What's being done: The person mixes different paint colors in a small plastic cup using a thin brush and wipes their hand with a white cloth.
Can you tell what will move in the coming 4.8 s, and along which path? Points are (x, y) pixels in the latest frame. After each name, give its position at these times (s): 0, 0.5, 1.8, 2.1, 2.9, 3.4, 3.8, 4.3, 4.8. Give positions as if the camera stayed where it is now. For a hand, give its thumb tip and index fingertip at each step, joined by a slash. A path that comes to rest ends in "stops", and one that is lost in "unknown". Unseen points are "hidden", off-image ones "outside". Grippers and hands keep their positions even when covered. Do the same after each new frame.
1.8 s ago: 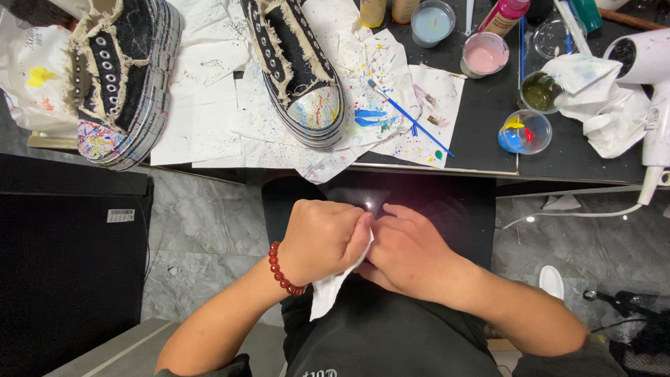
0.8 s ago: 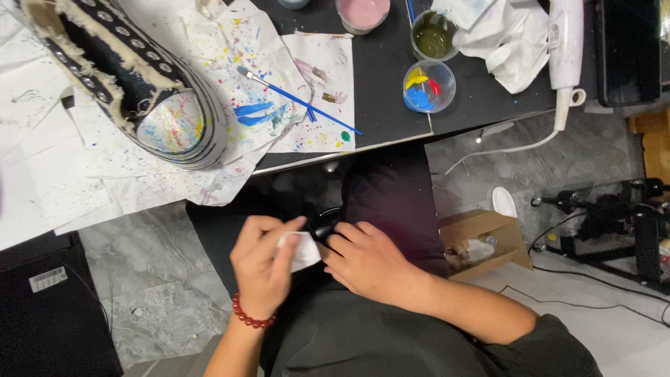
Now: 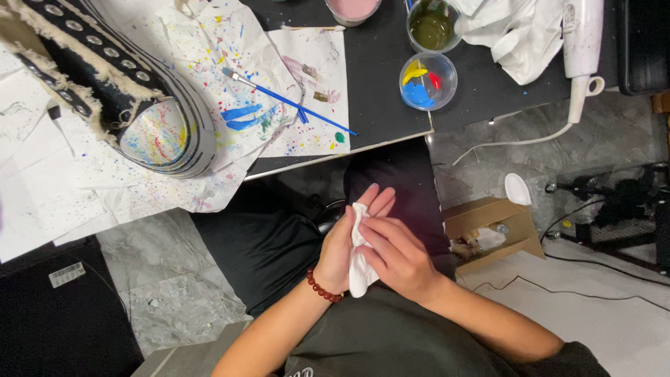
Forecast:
white wiping cloth: (360, 257) (435, 222) (437, 229) (414, 218) (407, 216) (393, 186) (396, 174) (399, 211) (396, 189)
left hand: (347, 209)/(374, 190) (388, 212)/(379, 167) (392, 231)/(399, 166) (392, 232)/(402, 166) (389, 226)/(393, 160) (392, 224)/(394, 155) (392, 225)/(395, 154) (391, 221)/(393, 149) (393, 218)/(394, 146)
right hand: (360, 244)/(365, 225) (452, 204)/(453, 195) (438, 220)/(431, 207) (418, 214)/(412, 207) (413, 211)/(406, 203) (396, 183)/(397, 170) (397, 182)/(395, 174) (395, 202)/(392, 197) (390, 188)/(389, 182)

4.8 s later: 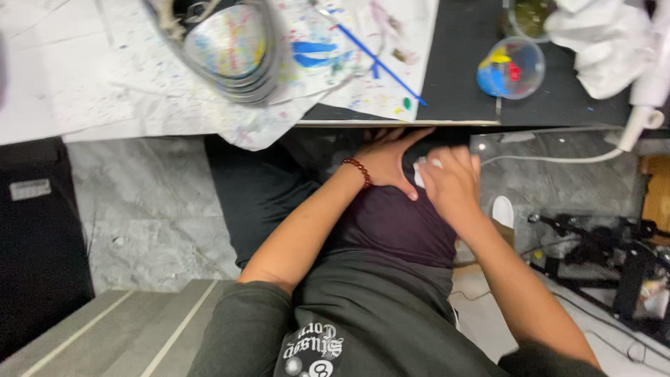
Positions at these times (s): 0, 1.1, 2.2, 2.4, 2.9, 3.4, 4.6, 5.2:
white wiping cloth: (421, 173) (451, 169) (436, 177) (450, 155) (434, 145) (412, 201) (433, 120) (412, 158)
left hand: (408, 202)/(426, 131) (254, 145)/(250, 126) (405, 203)/(398, 133) (403, 207)/(396, 136) (400, 199)/(383, 137) (399, 180)/(384, 131) outside (351, 234)/(348, 212)
right hand: (415, 170)/(416, 164) (457, 161)/(459, 156) (438, 173)/(438, 168) (455, 146)/(456, 143) (439, 142)/(442, 138) (413, 198)/(410, 193) (441, 122)/(442, 113) (442, 136)/(442, 122)

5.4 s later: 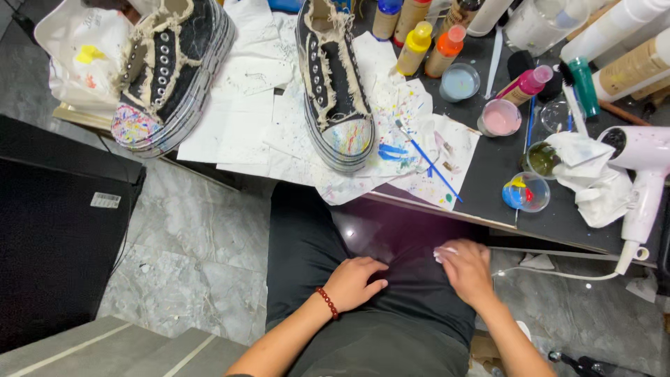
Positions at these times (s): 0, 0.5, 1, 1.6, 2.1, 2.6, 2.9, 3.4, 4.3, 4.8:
white wiping cloth: (441, 253) (473, 243) (457, 247) (454, 243) (451, 241) (456, 267) (459, 284) (425, 278) (336, 262) (333, 293)
left hand: (384, 283)/(385, 268) (377, 270)/(378, 259) (439, 293)/(443, 265) (439, 312)/(438, 245) (447, 278)/(438, 218) (449, 277)/(434, 217) (452, 277)/(446, 220) (459, 279)/(451, 223) (341, 273)/(343, 252) (338, 307)/(339, 293)
right hand: (454, 255)/(452, 247) (480, 242)/(480, 234) (463, 247)/(465, 239) (475, 221)/(478, 216) (459, 243)/(459, 236) (475, 232)/(478, 226) (464, 290)/(466, 278) (482, 244)/(483, 238) (355, 289)/(356, 274) (342, 329)/(326, 306)

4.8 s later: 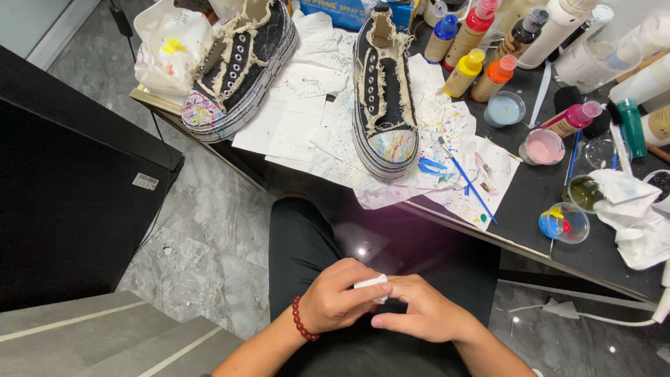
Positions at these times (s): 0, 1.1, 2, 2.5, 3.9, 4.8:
white wiping cloth: (373, 287) (324, 172) (318, 119) stops
thin blue paintbrush: (468, 181) (468, 181) (468, 181) (476, 179) (664, 299) (591, 292)
small clear plastic cup with blue, yellow and red paint: (563, 223) (563, 223) (563, 223) (563, 223) (550, 227) (510, 260)
left hand: (379, 299)/(385, 284) (327, 159)/(314, 168) (323, 157)/(321, 139) (344, 217)/(346, 211) (565, 251)/(587, 180) (525, 266)/(534, 226)
right hand: (379, 322)/(366, 297) (394, 299)/(386, 285) (478, 260)/(482, 255) (509, 213)/(512, 201) outside (626, 282)/(610, 271)

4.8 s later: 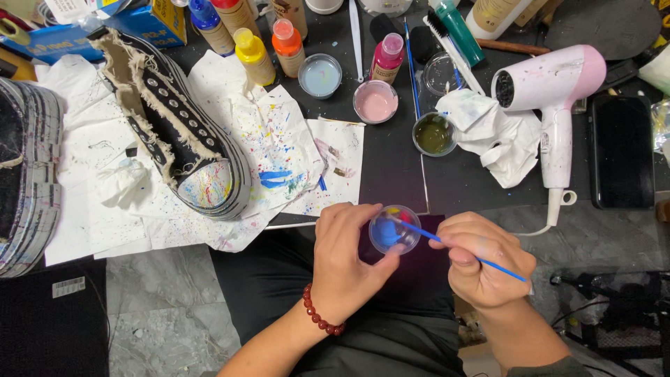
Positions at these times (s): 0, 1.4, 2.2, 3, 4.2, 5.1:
thin blue paintbrush: (455, 247) (405, 317) (397, 326) (400, 325) (395, 328) (396, 338)
small clear plastic cup with blue, yellow and red paint: (395, 230) (372, 285) (366, 295) (364, 308) (364, 301) (365, 297)
left hand: (393, 246)/(377, 208) (361, 309)/(344, 264) (358, 315)/(332, 275) (351, 331)/(336, 278) (359, 321)/(334, 277) (355, 327)/(342, 275)
right hand: (457, 249)/(452, 231) (392, 325)/(399, 302) (387, 327)/(397, 308) (392, 339)/(395, 316) (390, 342)/(394, 315) (382, 359)/(383, 332)

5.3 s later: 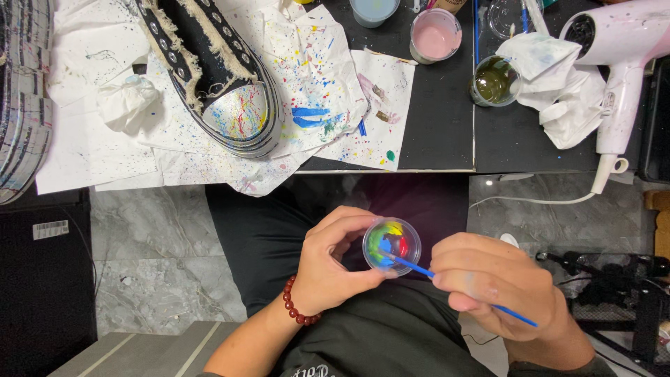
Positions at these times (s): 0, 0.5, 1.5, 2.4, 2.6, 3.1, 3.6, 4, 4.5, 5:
thin blue paintbrush: (457, 287) (465, 281) (453, 294) (450, 295) (452, 286) (461, 281) (452, 287) (456, 272) (455, 282) (460, 295)
left hand: (390, 277)/(382, 223) (384, 284)/(385, 223) (393, 274)/(377, 224) (392, 270)/(383, 217) (391, 270)/(383, 217) (388, 273)/(378, 218) (386, 270)/(371, 222) (386, 270)/(371, 222) (396, 277)/(365, 216) (395, 272)/(363, 224)
right hand: (447, 309)/(444, 279) (454, 300)/(448, 273) (439, 315)/(443, 281) (442, 311)/(442, 280) (441, 297)/(442, 273) (465, 296)/(449, 264) (444, 294)/(440, 275) (452, 281)/(446, 261) (443, 286)/(448, 264) (449, 293)/(449, 270)

